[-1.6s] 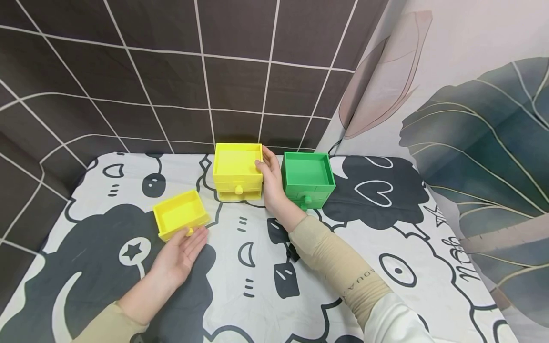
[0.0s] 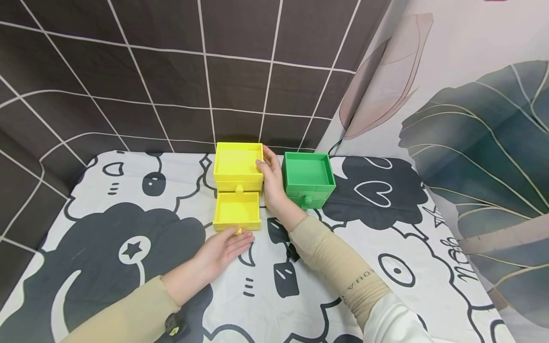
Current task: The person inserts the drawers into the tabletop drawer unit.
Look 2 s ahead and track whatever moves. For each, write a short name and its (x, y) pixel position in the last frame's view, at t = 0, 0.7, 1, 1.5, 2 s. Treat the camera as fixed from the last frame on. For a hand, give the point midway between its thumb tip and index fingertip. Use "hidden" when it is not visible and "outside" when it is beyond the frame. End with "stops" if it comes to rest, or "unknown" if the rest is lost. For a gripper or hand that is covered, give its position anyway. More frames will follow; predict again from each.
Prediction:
yellow plastic drawer: (238, 211) (239, 208) (238, 207) (239, 202) (240, 195)
left hand: (246, 230) (246, 223) (245, 222) (247, 212) (246, 196)

